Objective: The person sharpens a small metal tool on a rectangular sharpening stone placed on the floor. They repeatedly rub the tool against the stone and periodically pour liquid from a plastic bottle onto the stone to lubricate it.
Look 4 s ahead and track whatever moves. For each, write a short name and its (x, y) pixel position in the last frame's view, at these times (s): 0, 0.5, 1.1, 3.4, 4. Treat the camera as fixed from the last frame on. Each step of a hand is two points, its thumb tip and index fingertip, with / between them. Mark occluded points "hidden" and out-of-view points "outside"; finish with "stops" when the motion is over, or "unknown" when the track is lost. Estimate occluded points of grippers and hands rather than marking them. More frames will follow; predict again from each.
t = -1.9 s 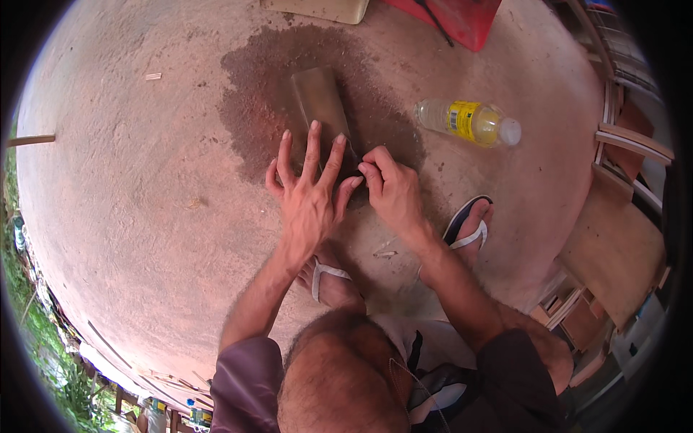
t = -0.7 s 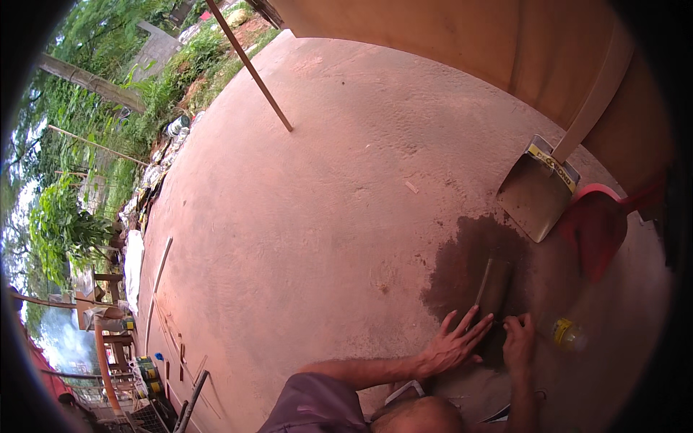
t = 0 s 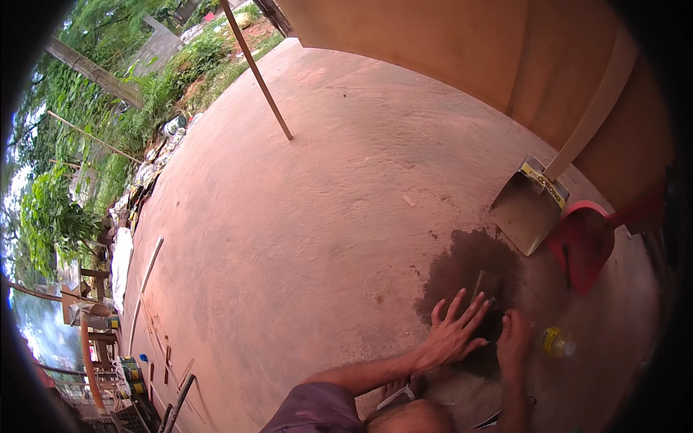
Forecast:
rectangular sharpening stone: (488, 301) (488, 301) (488, 301) (474, 300) (483, 299)
plastic bottle with yellow label: (554, 342) (554, 342) (554, 342) (554, 342) (563, 310)
small metal chisel-like tool: (499, 310) hidden hidden (545, 324) hidden
left hand: (484, 338)/(487, 302) (481, 330)/(484, 306) (481, 326)/(485, 304) (474, 319)/(446, 307) (486, 310)/(460, 302)
right hand: (508, 318)/(508, 315) (486, 328)/(491, 320) (484, 323)/(487, 321) (543, 348)/(538, 323) (549, 329)/(548, 297)

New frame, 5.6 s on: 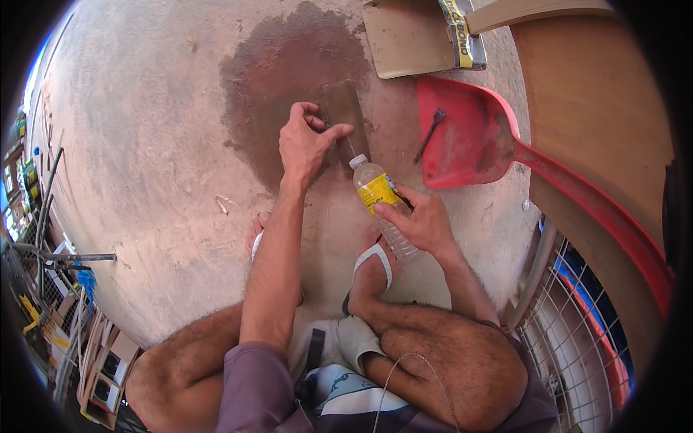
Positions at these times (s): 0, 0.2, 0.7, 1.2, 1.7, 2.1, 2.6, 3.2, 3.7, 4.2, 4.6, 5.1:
plastic bottle with yellow label: (380, 199) (384, 201) (389, 212) (386, 212) (384, 206) (386, 207) (412, 107) stops
small metal chisel-like tool: (402, 197) (406, 201) (411, 212) (405, 211) (399, 203) (402, 204) (386, 181) (367, 154) (369, 162) (370, 156) (360, 140) (352, 154)
left hand: (346, 128)/(315, 114) (326, 89)/(303, 87) (340, 136)/(320, 131) (350, 130)/(320, 114) (343, 100)/(309, 87) (345, 127)/(315, 114) (336, 123)/(318, 115) (344, 146)/(328, 140) (362, 149)/(328, 143) (358, 143)/(322, 140) (340, 128)/(311, 127) (321, 113)/(310, 113)
right hand: (378, 209)/(390, 192) (380, 209)/(389, 194) (389, 218)/(396, 204) (385, 219)/(393, 204) (382, 217)/(392, 199) (387, 219)/(398, 193) (396, 125)/(432, 92) (379, 162)/(380, 153) (375, 164)/(380, 161) (378, 160)/(383, 157) (363, 157)/(365, 142) (353, 174)/(351, 158)

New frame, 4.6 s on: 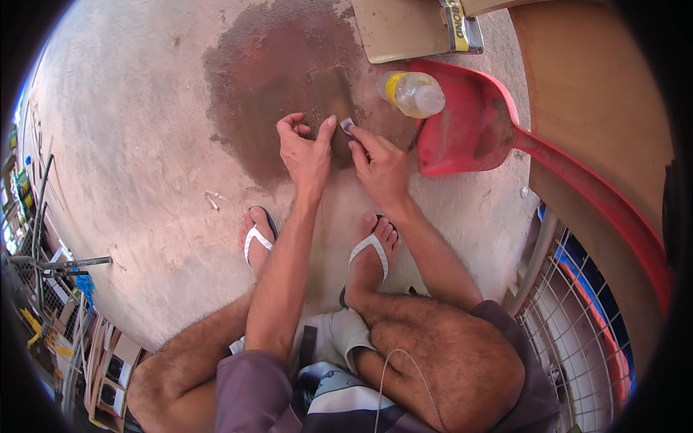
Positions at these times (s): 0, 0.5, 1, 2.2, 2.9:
small metal chisel-like tool: (350, 130) (343, 145) (341, 148) (339, 122) (380, 146)
left hand: (329, 118)/(299, 119) (309, 103)/(297, 104) (312, 106)/(300, 106) (307, 100)/(303, 100) (356, 145)/(342, 108)
right hand: (353, 148)/(355, 132) (344, 165)/(341, 149) (347, 175)/(343, 149) (347, 146)/(343, 120) (383, 168)/(382, 142)

